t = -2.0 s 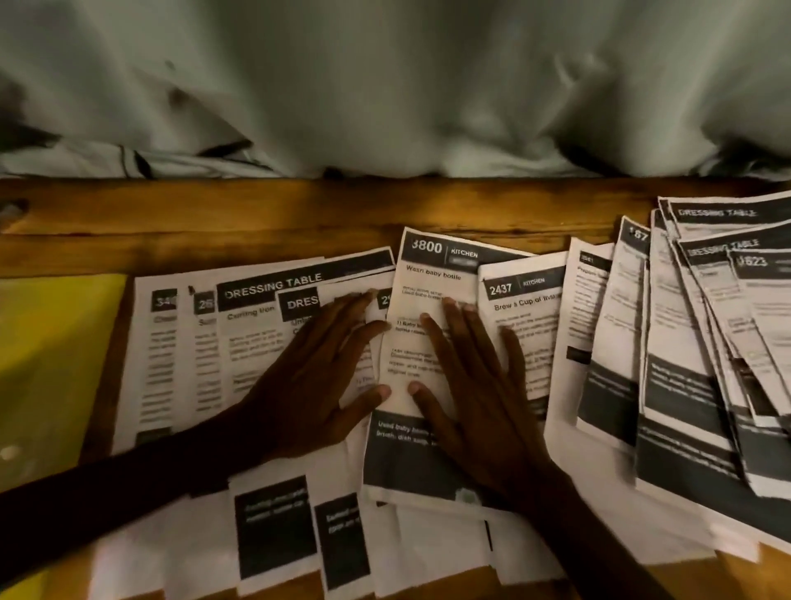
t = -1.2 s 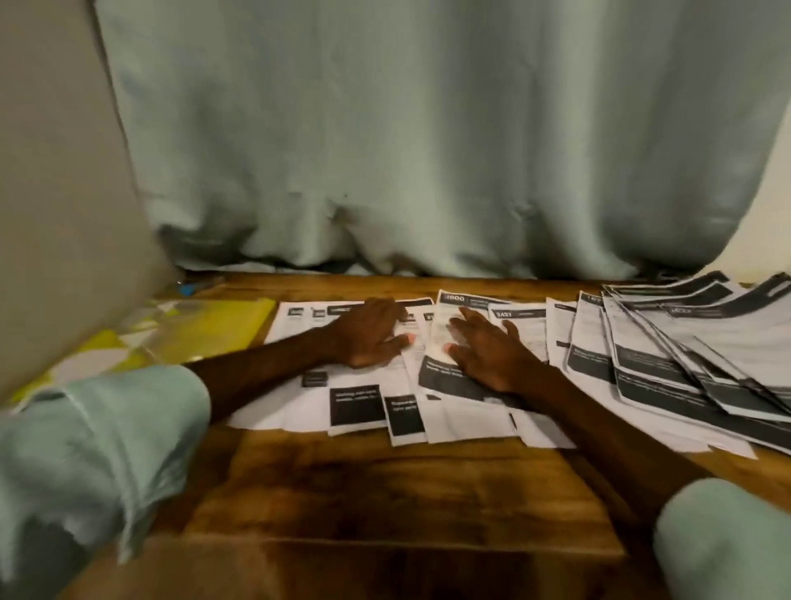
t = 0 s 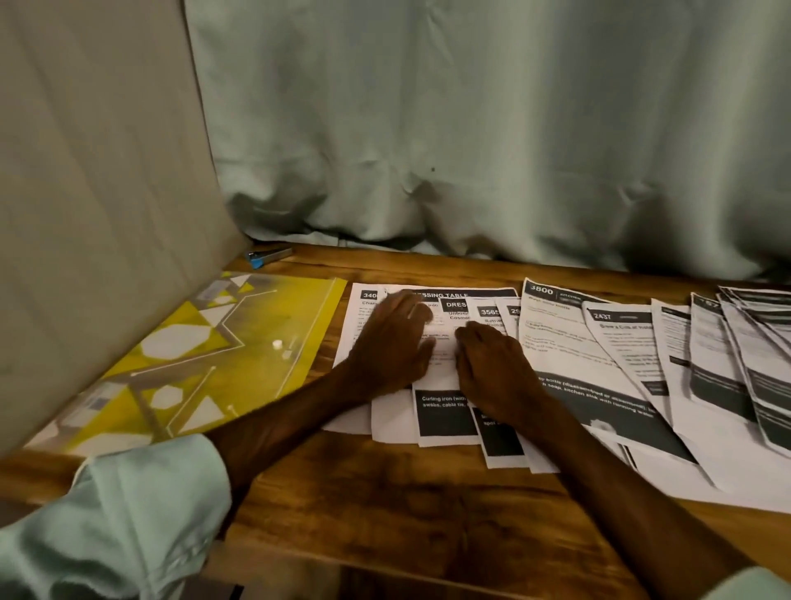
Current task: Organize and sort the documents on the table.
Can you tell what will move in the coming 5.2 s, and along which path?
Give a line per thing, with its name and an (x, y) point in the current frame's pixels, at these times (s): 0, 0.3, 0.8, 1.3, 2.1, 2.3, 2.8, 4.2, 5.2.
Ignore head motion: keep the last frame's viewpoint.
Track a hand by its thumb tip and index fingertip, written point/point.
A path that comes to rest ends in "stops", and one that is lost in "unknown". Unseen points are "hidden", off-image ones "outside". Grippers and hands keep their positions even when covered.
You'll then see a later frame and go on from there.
3406 Change Bed Sheets page: (356, 340) (356, 340) (356, 340) (356, 340) (366, 342) (366, 336) (378, 164) (434, 265) (394, 236)
2652 Screen Cleaning Check page: (393, 408) (393, 408) (393, 408) (393, 408) (400, 360) (402, 354) (391, 386) stops
left hand: (437, 340)/(428, 314) (371, 344)/(316, 303) (369, 327)/(324, 299) (394, 336)/(373, 315) (401, 320)/(389, 303) (387, 296)/(390, 288) (322, 141)/(329, 125) (401, 274)/(396, 260) (366, 246)/(355, 236)
right hand: (455, 352)/(460, 331) (408, 352)/(415, 319) (384, 363)/(398, 332) (436, 350)/(440, 332) (448, 357)/(450, 332) (457, 346)/(458, 323) (474, 284)/(481, 261) (485, 289)/(480, 280) (473, 308)/(471, 289)

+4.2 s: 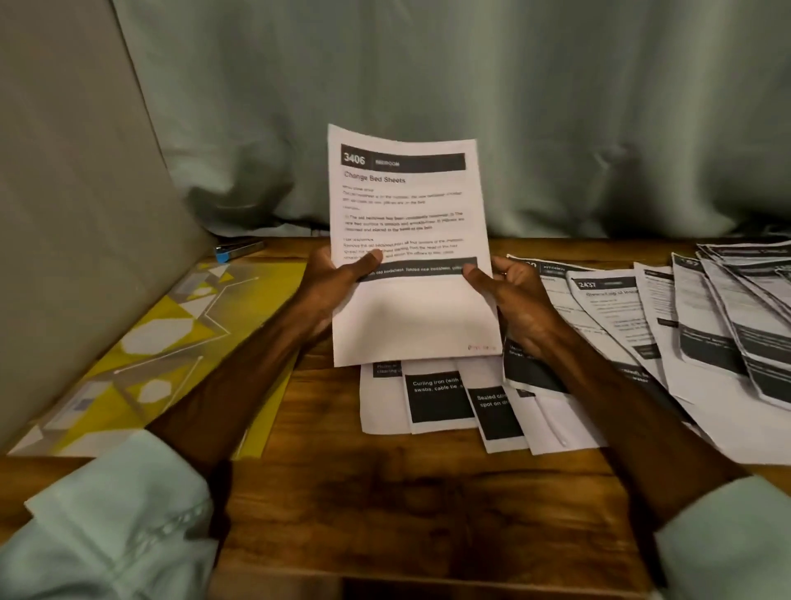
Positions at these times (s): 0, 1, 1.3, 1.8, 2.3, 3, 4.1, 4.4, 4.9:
3406 Change Bed Sheets page: (412, 247) (340, 220) (340, 218) (358, 224) (342, 214) (331, 228) (403, 243) (403, 236) (401, 245)
2652 Screen Cleaning Check page: (384, 393) (384, 393) (384, 393) (384, 393) (384, 393) (384, 393) (282, 218) (273, 214) (269, 211)
left hand: (377, 260)/(371, 246) (336, 233)/(324, 223) (340, 237)/(332, 225) (350, 245)/(343, 233) (331, 235)/(323, 222) (319, 224)/(328, 226) (253, 196)/(250, 190) (238, 189)/(236, 184) (244, 192)/(239, 186)
right hand: (467, 268)/(462, 259) (456, 289)/(452, 269) (454, 287)/(452, 268) (451, 285)/(451, 266) (459, 258)/(444, 258) (418, 246)/(417, 242) (453, 269)/(448, 260) stops

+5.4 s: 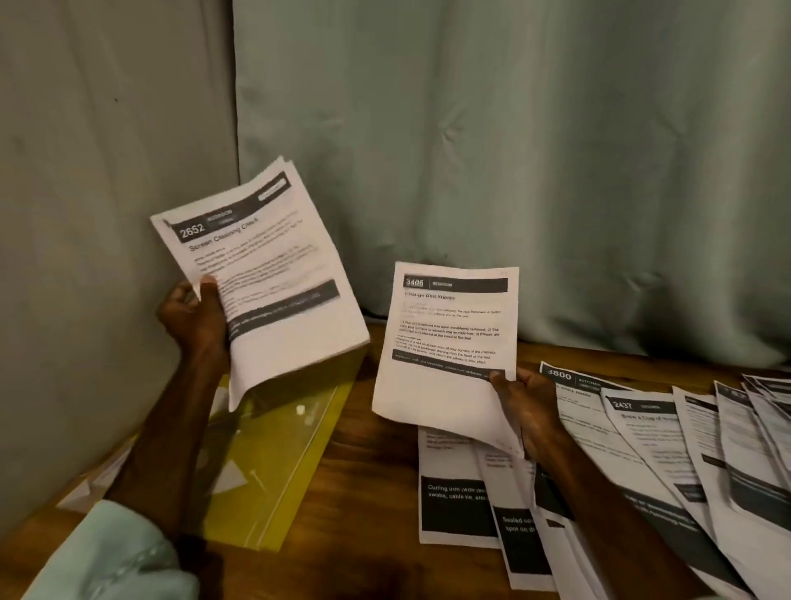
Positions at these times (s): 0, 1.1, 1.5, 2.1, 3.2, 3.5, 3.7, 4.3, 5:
2652 Screen Cleaning Check page: (266, 282) (337, 358) (335, 352) (334, 356) (330, 422) (308, 414) (301, 409) (277, 372) (243, 434)
Dressing Table curling iron page: (454, 485) (454, 485) (452, 462) (467, 436) (406, 386) (399, 371) (397, 367) (398, 360) (370, 395)
left hand: (210, 275)/(213, 279) (307, 314)/(310, 326) (306, 310)/(309, 323) (315, 308)/(316, 319) (376, 319)/(381, 315) (359, 311)/(365, 307) (353, 305)/(360, 304) (301, 304)/(309, 290) (272, 380)/(266, 363)
right hand: (492, 370)/(489, 365) (427, 401)/(445, 399) (406, 417)/(435, 405) (459, 371)/(459, 376) (410, 368)/(408, 353) (462, 354)/(485, 330) (457, 357)/(466, 345) (463, 367)/(462, 364) (441, 385)/(451, 376)

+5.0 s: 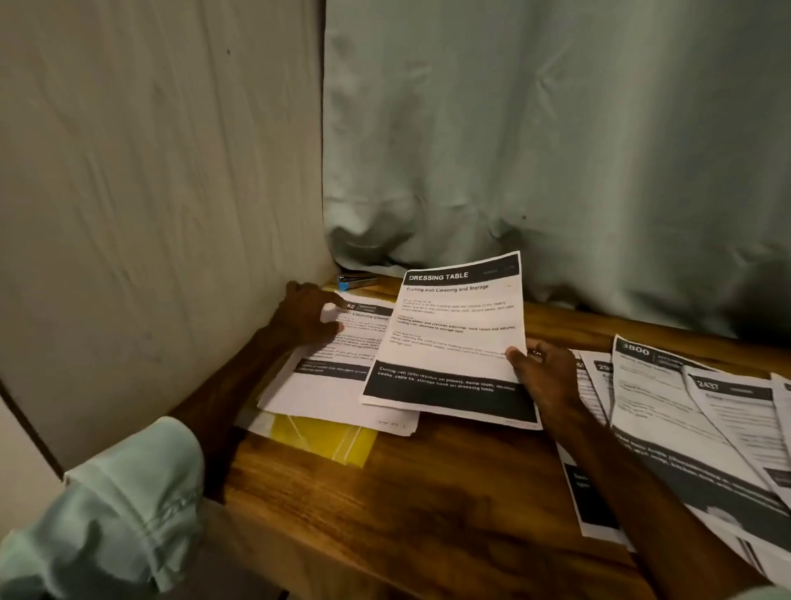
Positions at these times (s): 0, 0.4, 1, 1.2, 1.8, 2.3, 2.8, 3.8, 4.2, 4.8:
2652 Screen Cleaning Check page: (336, 365) (374, 358) stops
Dressing Table curling iron page: (455, 340) (468, 327) (452, 323) (454, 324) (468, 332) (445, 392) (412, 374) (421, 267) (428, 252) (456, 315)
Dressing Table cosmetics page: (590, 489) (590, 489) (590, 489) (592, 454) (599, 395) (534, 364) (517, 345) (509, 345) (503, 355) (472, 311)
left hand: (347, 327)/(341, 312) (435, 304)/(427, 298) (424, 313)/(415, 304) (424, 312)/(413, 304) (440, 318)/(435, 263) (461, 305)/(470, 317) (436, 287)/(446, 295) (403, 270)/(412, 254) (407, 272)/(412, 254) (423, 284)/(400, 251)
right hand: (510, 346)/(520, 338) (529, 316)/(515, 330) (524, 375)/(549, 355) (530, 372)/(546, 353) (550, 298)/(550, 300) (456, 348)/(456, 328) (546, 319)/(588, 286) (557, 332)/(554, 327) (550, 332)/(547, 328) (535, 318)/(555, 308)

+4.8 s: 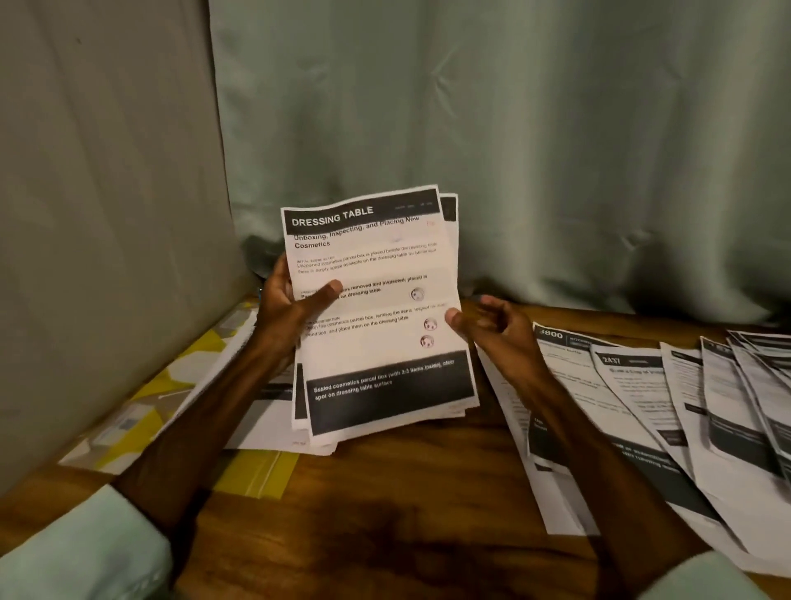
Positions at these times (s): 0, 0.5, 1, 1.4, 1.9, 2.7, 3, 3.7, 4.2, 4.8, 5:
Dressing Table curling iron page: (377, 319) (448, 326) (426, 360) (409, 364) hidden hidden hidden hidden hidden hidden hidden
Dressing Table cosmetics page: (379, 315) (449, 326) (419, 366) (430, 369) stops
3565 bedroom page: hidden (533, 449) (533, 449) (533, 449) (533, 449) (533, 449) (533, 449) (533, 449) (533, 449) (544, 421) (551, 418)
2945 Empty Suitcase page: hidden (573, 495) (573, 495) (573, 495) (573, 495) (573, 495) (573, 495) (573, 495) (573, 495) (573, 438) (567, 433)
3800 kitchen page: (593, 414) (593, 414) (593, 414) (593, 414) (593, 414) (608, 414) (602, 415) (666, 409) (713, 419) stops
left hand: (339, 290)/(314, 257) (361, 315)/(362, 298) (373, 365)/(360, 328) (371, 352)/(369, 325) (530, 368)/(542, 367) (498, 356)/(477, 341) (495, 360)/(473, 348) (489, 375)/(475, 347) (489, 377)/(494, 356) (481, 365)/(488, 339) (483, 354)/(484, 346)
right hand: (453, 315)/(473, 303) (502, 330)/(503, 319) (471, 362)/(480, 345) (489, 330)/(493, 346) (513, 362)/(512, 368) (519, 372)/(535, 368) (528, 379)/(544, 373) (540, 372)/(545, 365) (501, 389)/(527, 369) (502, 384)/(529, 367) (509, 382)/(524, 375)

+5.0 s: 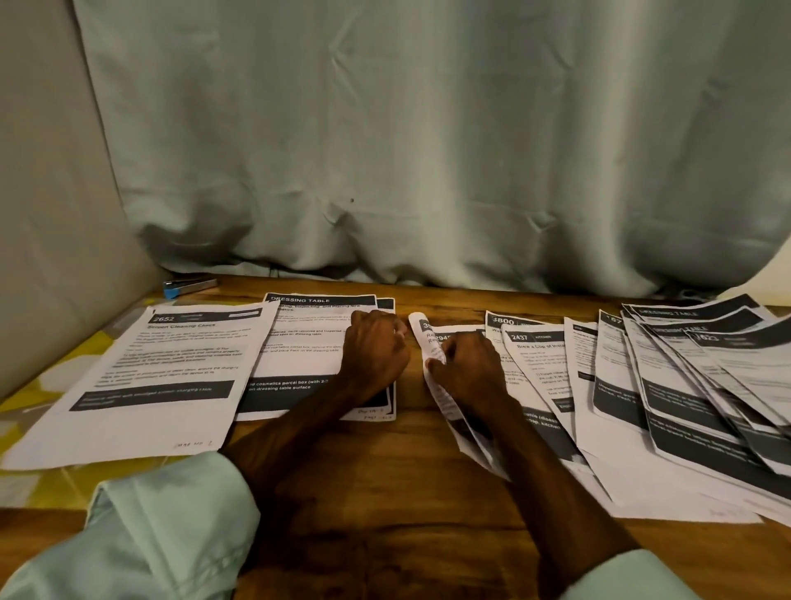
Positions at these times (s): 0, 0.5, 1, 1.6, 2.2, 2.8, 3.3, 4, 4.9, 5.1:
3565 bedroom page: (445, 396) (419, 396) (344, 343) (316, 330) (310, 266) (304, 265) (310, 284) (315, 325) (185, 281) (130, 315)
2945 Empty Suitcase page: (476, 408) (465, 410) (424, 348) (416, 334) (412, 331) (409, 340) (409, 337) (409, 334) (259, 287) (185, 315)
left hand: (398, 339)/(400, 331) (438, 312)/(438, 329) (385, 283)/(379, 270) (356, 272)/(357, 259) (328, 252)/(341, 245) (341, 261)/(347, 253) (350, 271)/(355, 260) (349, 265)/(369, 264) (212, 274)/(222, 270) (147, 301)/(159, 299)
right hand: (423, 365)/(439, 357) (414, 333)/(415, 340) (444, 318)/(471, 293) (458, 310)/(465, 304) (459, 310)/(459, 300) (453, 314)/(452, 305) (453, 313)/(455, 301) (456, 311)/(462, 300) (311, 278)/(311, 282) (294, 288)/(287, 297)

